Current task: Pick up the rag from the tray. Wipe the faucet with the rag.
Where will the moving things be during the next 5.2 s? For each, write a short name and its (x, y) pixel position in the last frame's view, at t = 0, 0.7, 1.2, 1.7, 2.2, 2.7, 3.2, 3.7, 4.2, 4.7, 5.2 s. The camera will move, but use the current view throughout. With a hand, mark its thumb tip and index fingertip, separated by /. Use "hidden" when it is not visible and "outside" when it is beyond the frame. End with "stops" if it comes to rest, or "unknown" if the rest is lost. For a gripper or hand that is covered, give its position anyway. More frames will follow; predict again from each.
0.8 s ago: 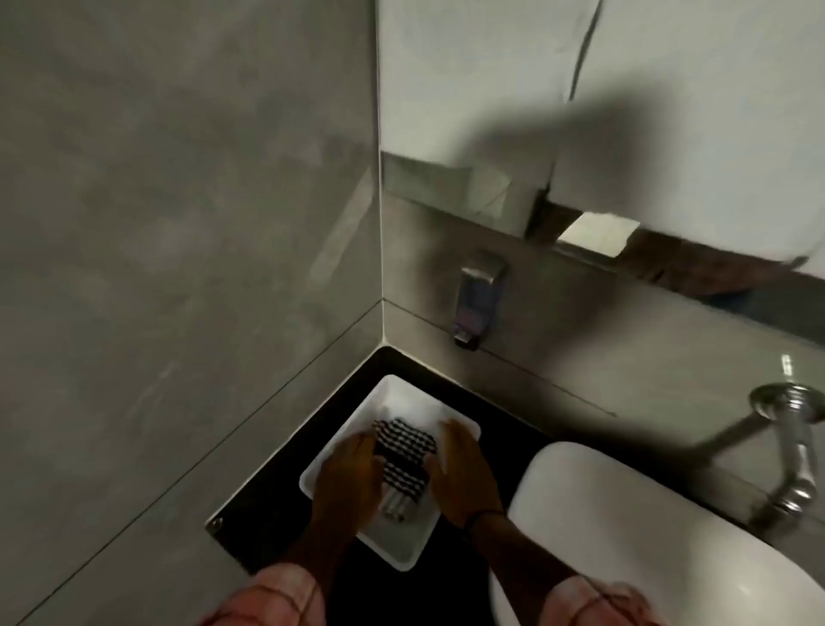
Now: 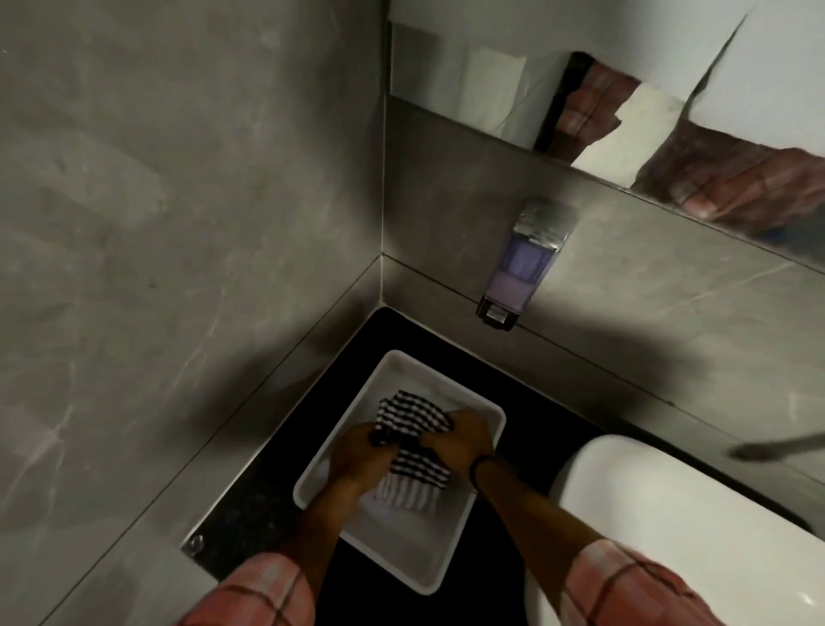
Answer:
black and white checkered rag: (410, 448) (671, 558) outside outside outside outside outside outside outside outside outside
left hand: (396, 437)/(396, 442) (639, 513)/(632, 475) (644, 564)/(603, 471) (647, 572)/(604, 474) (657, 568)/(607, 470) (632, 539)/(586, 459) (650, 569)/(598, 464) (652, 565)/(594, 461) (649, 569)/(589, 462) (643, 571)/(597, 458) (637, 571)/(590, 460)
right hand: (420, 435)/(429, 438) (704, 581)/(665, 539) outside outside outside outside outside outside outside outside outside

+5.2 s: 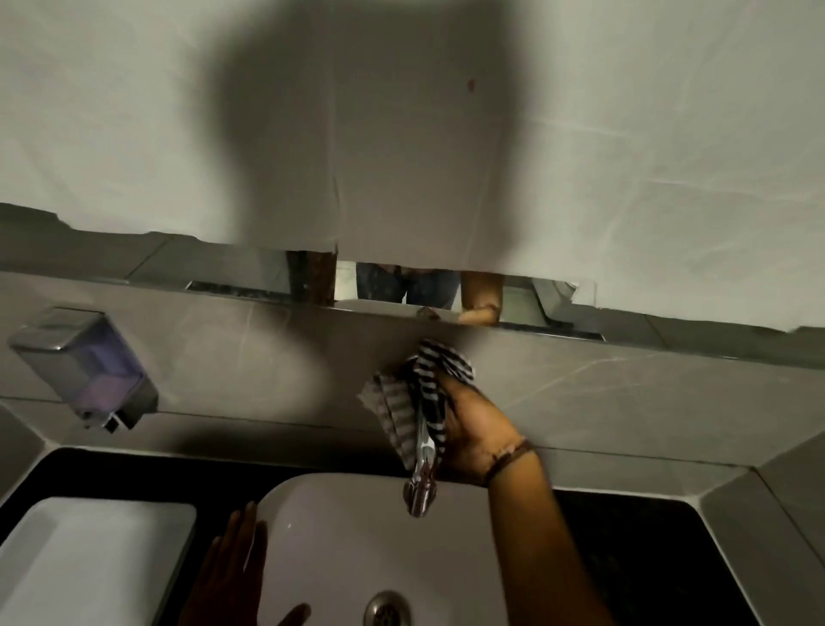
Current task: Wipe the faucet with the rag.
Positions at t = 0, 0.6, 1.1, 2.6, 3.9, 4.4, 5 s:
black and white checkered rag: (418, 395) (411, 388) (407, 390) (424, 449) (419, 452) (375, 587) outside
left hand: (309, 610)/(273, 516) (312, 603)/(268, 540) (308, 603)/(267, 539) (307, 603)/(267, 521) (308, 600)/(270, 528) (293, 584)/(273, 523) outside
right hand: (415, 360)/(380, 380) (393, 378)/(410, 390) (383, 375)/(404, 388) (407, 457)/(417, 431) (400, 463)/(432, 449) (380, 552)/(368, 551) outside

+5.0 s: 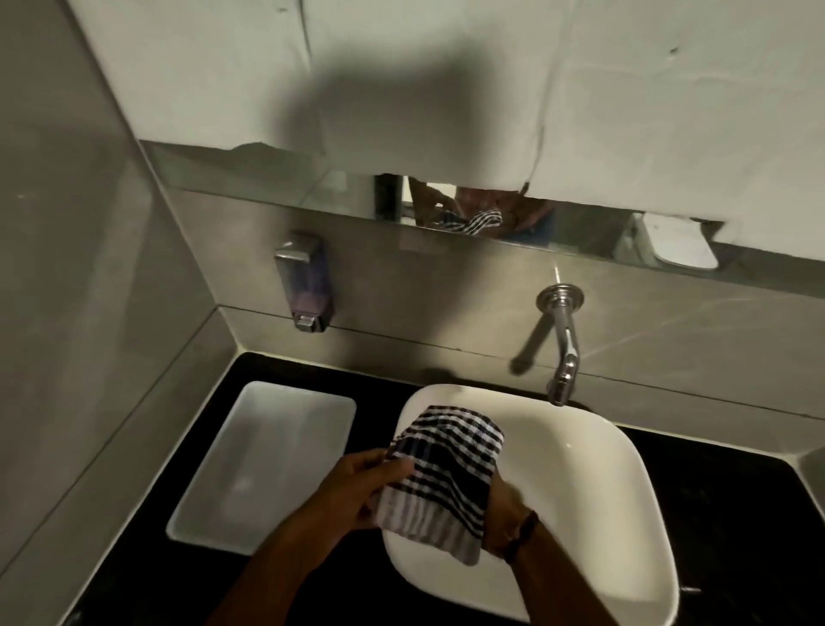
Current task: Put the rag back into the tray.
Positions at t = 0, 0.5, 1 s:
black and white checkered rag: (441, 480) (322, 443) (284, 453)
left hand: (417, 466)/(416, 465) (290, 446)/(267, 390) (249, 465)/(264, 418)
right hand: (453, 464)/(434, 451) (362, 414)/(351, 412) (319, 449)/(319, 445)

